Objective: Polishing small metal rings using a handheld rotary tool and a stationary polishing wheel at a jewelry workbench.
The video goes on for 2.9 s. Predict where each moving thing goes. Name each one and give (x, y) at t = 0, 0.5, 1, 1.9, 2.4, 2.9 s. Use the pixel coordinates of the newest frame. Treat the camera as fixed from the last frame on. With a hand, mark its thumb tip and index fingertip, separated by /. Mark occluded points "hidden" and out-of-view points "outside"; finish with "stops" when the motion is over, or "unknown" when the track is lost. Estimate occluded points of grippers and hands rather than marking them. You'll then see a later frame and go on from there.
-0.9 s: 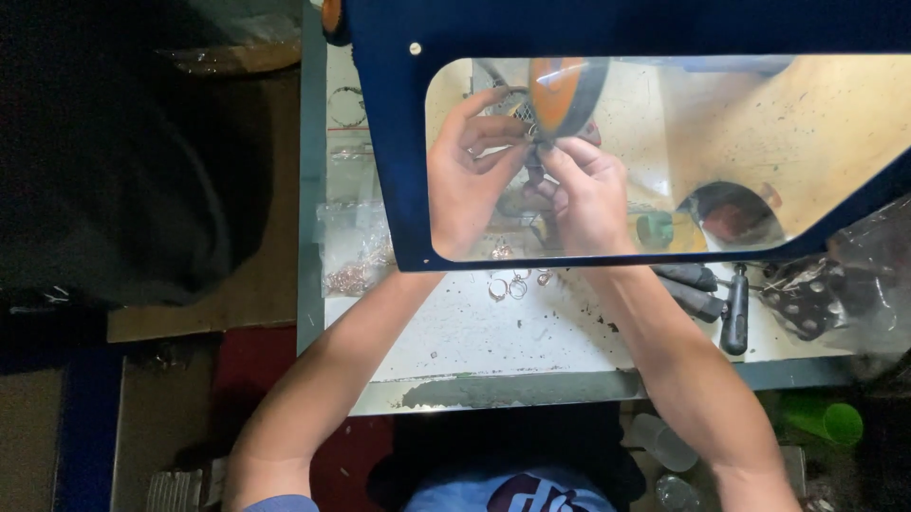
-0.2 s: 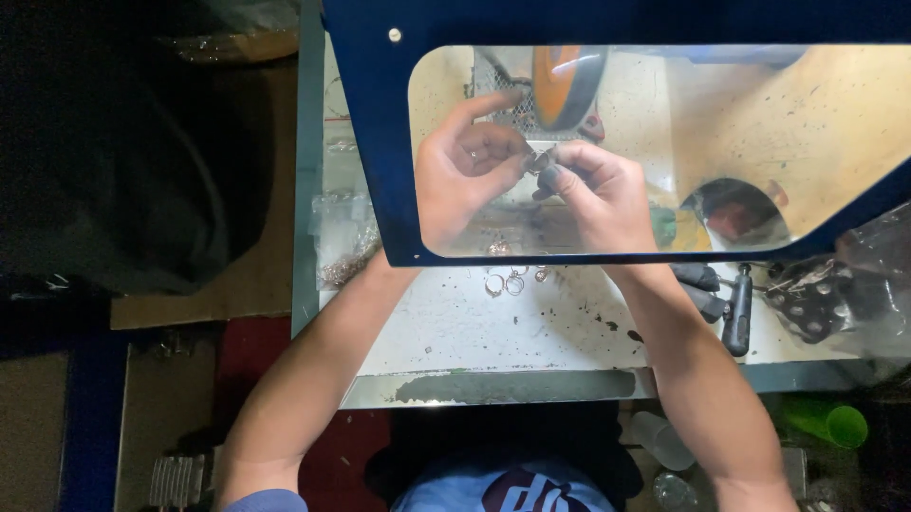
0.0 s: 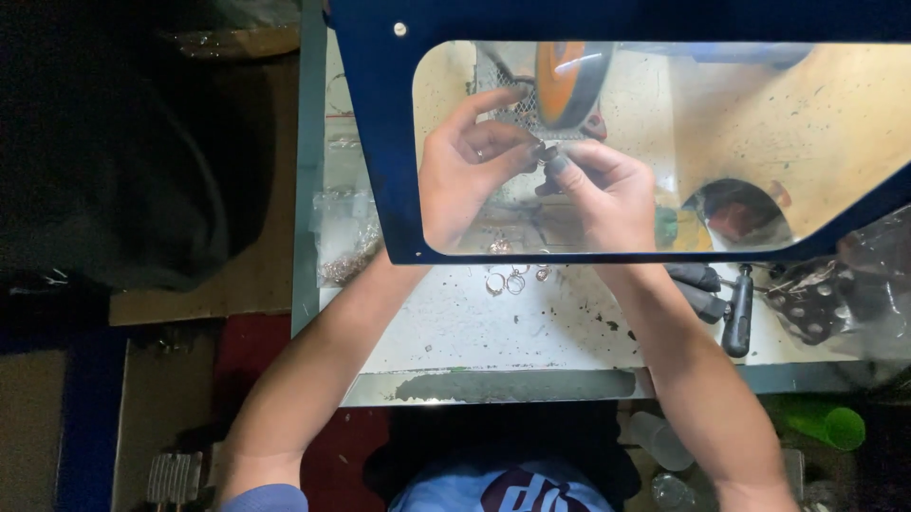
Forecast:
small metal ring: (544, 152) (538, 140) (551, 145) (545, 147) (540, 129) (533, 125)
left hand: (541, 149)/(523, 92) (532, 128)/(509, 83) (541, 152)/(527, 122) (548, 153)/(534, 134) (547, 132)/(526, 99) (542, 134)/(523, 100)
right hand: (549, 158)/(543, 156) (546, 131)/(534, 140) (543, 155)/(550, 144) (547, 152)/(537, 151) (552, 137)/(543, 159) (545, 137)/(532, 149)

